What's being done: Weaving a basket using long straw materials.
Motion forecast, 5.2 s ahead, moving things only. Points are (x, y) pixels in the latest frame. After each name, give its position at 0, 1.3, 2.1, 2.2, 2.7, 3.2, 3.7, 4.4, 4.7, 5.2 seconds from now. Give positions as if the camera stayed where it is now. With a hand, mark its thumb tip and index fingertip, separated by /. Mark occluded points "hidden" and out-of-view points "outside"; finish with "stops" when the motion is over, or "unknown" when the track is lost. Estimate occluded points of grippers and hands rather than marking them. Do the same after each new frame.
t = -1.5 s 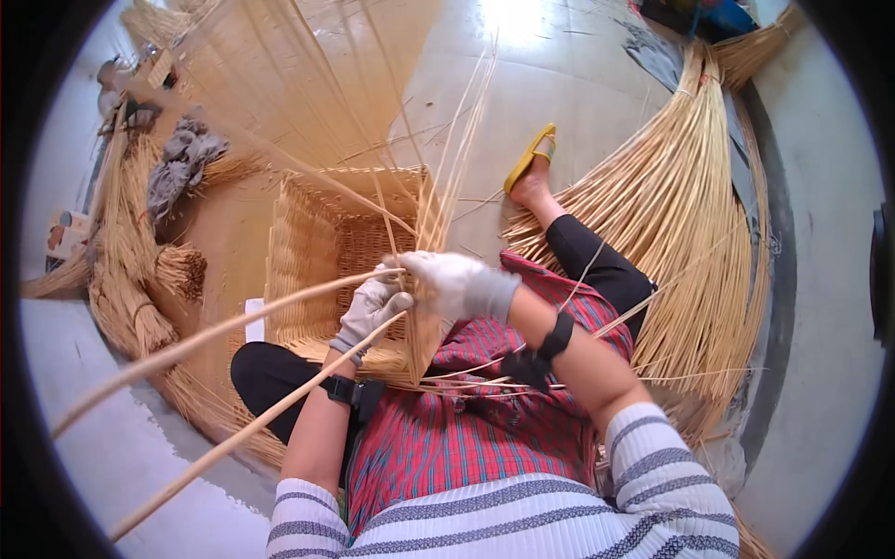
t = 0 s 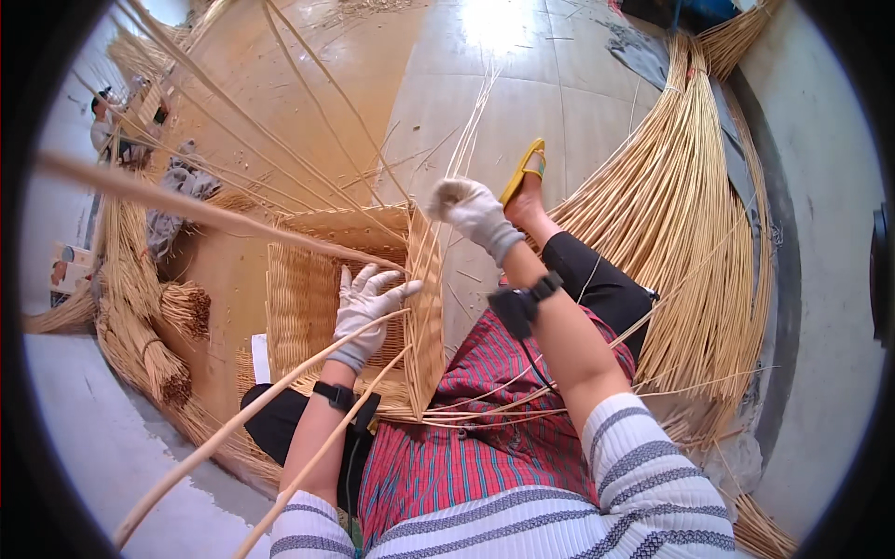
rectangular woven straw basket: (352, 307) (373, 328) (368, 324) (368, 326) (364, 325) stops
left hand: (392, 310)/(410, 292) (405, 357)/(412, 346) (425, 313)/(420, 298) (426, 314)/(423, 297) (424, 321)/(430, 307) (421, 313)/(438, 290) (441, 316)/(436, 278) (402, 295)/(418, 279) (405, 282)/(417, 286) (423, 286)/(430, 275)
right hand: (426, 225)/(421, 207) (348, 416)/(363, 422) (461, 225)/(462, 208) (460, 221)/(462, 207) (454, 276)/(462, 273) (453, 241)/(451, 226) (400, 375)/(418, 351) (386, 326)/(415, 267) (408, 286)/(415, 246) (449, 202)/(452, 202)

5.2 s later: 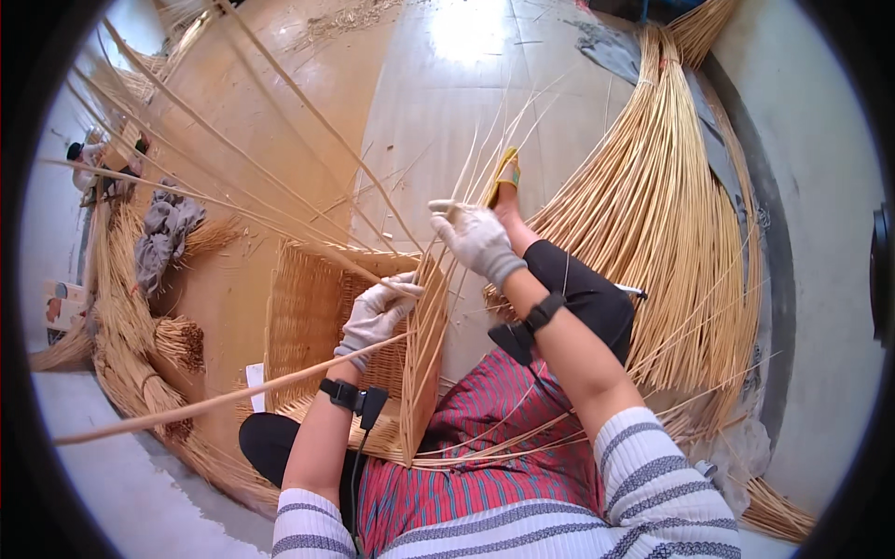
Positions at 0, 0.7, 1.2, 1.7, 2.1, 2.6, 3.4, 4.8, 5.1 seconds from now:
left hand: (414, 305)/(420, 293) (415, 301)/(419, 291) (423, 302)/(425, 289) (422, 299)/(424, 291) (421, 299)/(424, 289) (416, 300)/(422, 280) (432, 313)/(433, 281) (453, 299)/(430, 252) (434, 303)/(416, 260)
right hand: (435, 219)/(439, 219) (466, 263)/(479, 258) (447, 244)/(466, 243) (454, 239)/(474, 235) (458, 247)/(467, 237) (436, 217)/(439, 214) (393, 363)/(418, 343) (460, 219)/(468, 209) (411, 235)/(413, 235)

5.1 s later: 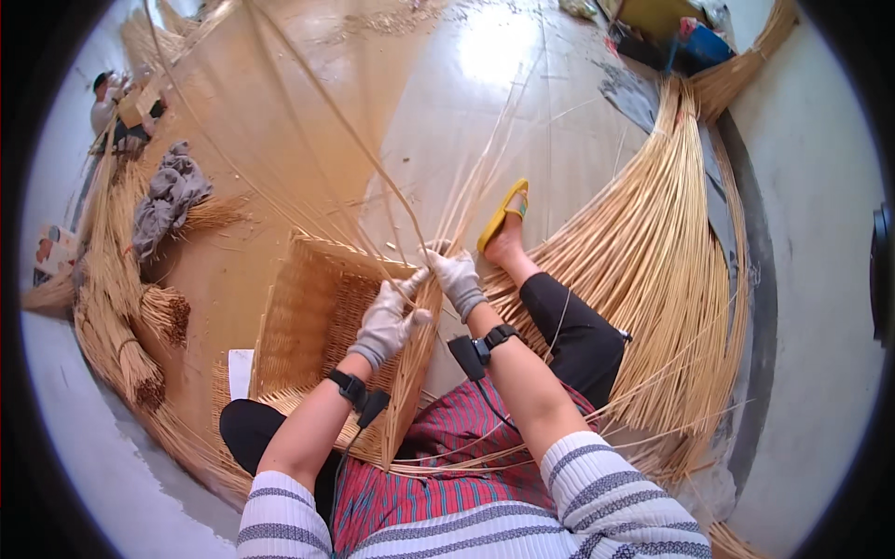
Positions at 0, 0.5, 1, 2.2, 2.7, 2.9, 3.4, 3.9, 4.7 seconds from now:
rectangular woven straw basket: (347, 338) (380, 322) (335, 283) (308, 249) (318, 250) (317, 263) (337, 284) (335, 285) (333, 294)
left hand: (436, 318)/(423, 274) (342, 450)/(307, 431) (305, 373)/(288, 357) (244, 291)/(201, 265) (231, 328)/(212, 291) (233, 369)/(221, 347) (290, 364)/(295, 372) (281, 365)/(256, 355) (385, 328)/(385, 319)
right hand: (421, 248)/(422, 249) (506, 274)/(513, 274) (439, 204)/(438, 214) (365, 130)/(368, 141) (366, 134)/(366, 145) (380, 154)/(381, 167) (460, 268)/(458, 275) (446, 281)/(446, 291) (435, 289)/(438, 296)

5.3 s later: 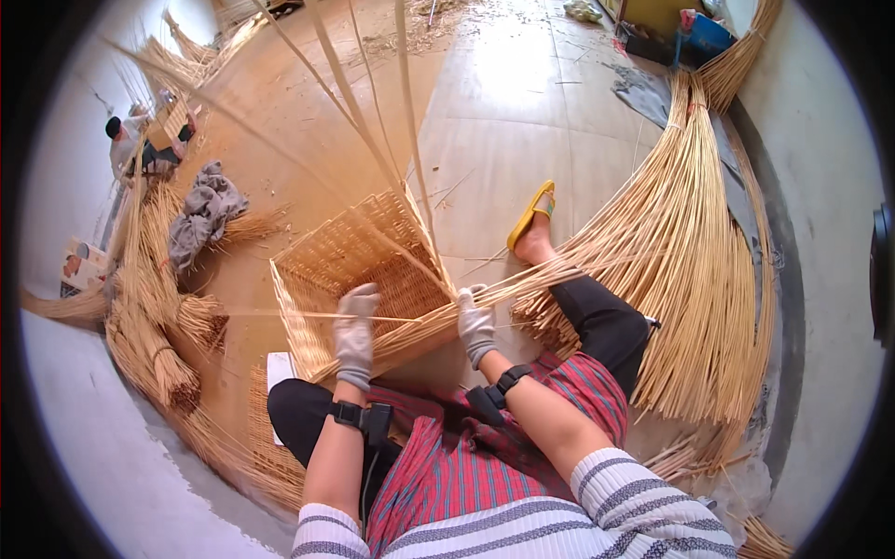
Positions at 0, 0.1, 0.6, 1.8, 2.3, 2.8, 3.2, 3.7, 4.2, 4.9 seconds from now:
rectangular woven straw basket: (364, 288) (356, 290) (356, 295) (356, 295) (357, 292) (356, 294) (356, 296) (354, 289) (358, 293) (341, 291)
left hand: (376, 301)/(375, 297) (446, 322)/(445, 310) (423, 319)/(442, 313) (454, 318)/(448, 309) (455, 312)/(446, 307) (459, 316)/(447, 311) (462, 319)/(452, 313) (459, 326)/(458, 298) (459, 325)/(458, 303) (444, 327)/(452, 299)
right hand: (459, 289)/(461, 293) (457, 294)/(457, 299) (456, 353)/(460, 348) (508, 325)/(508, 306) (488, 324)/(489, 323) (481, 325)/(471, 309) (454, 289)/(450, 276) (447, 282)/(414, 251) (492, 281)/(493, 269) (486, 364)/(461, 365)

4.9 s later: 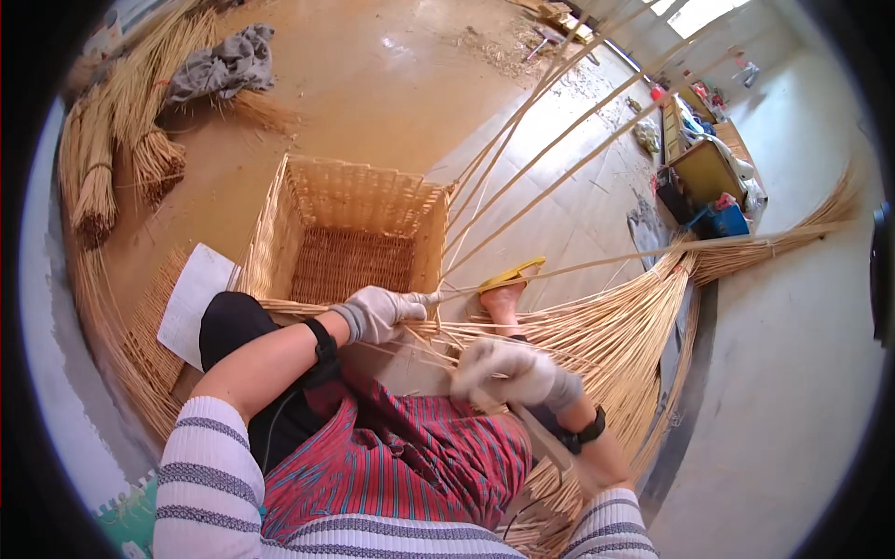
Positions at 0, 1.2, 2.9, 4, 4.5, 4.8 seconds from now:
rectangular woven straw basket: (350, 246) (349, 247) (350, 253) (376, 260) (393, 273) (422, 281)
left hand: (407, 332)/(431, 313) (403, 341)/(427, 328) (411, 335)/(426, 327) (414, 330)/(414, 322) (403, 359)/(399, 345) (405, 364)/(415, 333)
right hand: (478, 394)/(457, 385) (442, 303)/(425, 283) (479, 308)/(486, 303) (431, 268)/(432, 280) (415, 289)/(400, 249) (534, 289)/(526, 266)

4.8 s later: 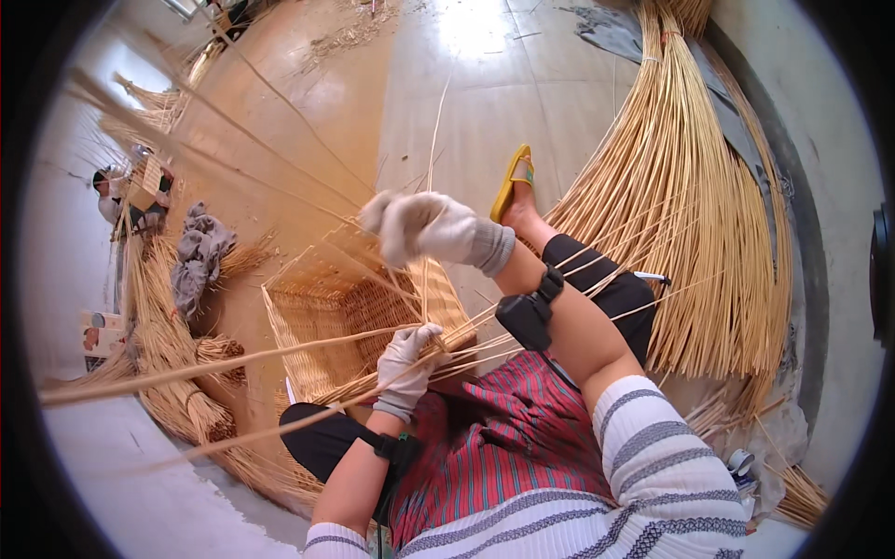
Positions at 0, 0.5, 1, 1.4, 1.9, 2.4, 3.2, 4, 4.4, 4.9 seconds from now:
rectangular woven straw basket: (364, 310) (361, 307) (350, 311) (352, 318) (342, 337) (363, 330) (372, 332) stops
left hand: (448, 358)/(433, 330) (442, 355)/(428, 350) (449, 357)/(431, 355) (417, 306)/(418, 308) (441, 345)/(432, 343) (447, 338)/(441, 328) (446, 352)/(441, 333) (450, 365)/(446, 347) (443, 367)/(437, 346) (442, 367)/(438, 337)
right hand: (413, 255)/(385, 244) (420, 319)/(412, 292) (410, 336)/(443, 328) (423, 325)/(447, 316) (388, 300)/(367, 283) (441, 261)/(451, 247) (535, 382)/(537, 379) (433, 331)/(420, 331) (420, 326)/(378, 314) (440, 303)/(445, 302)

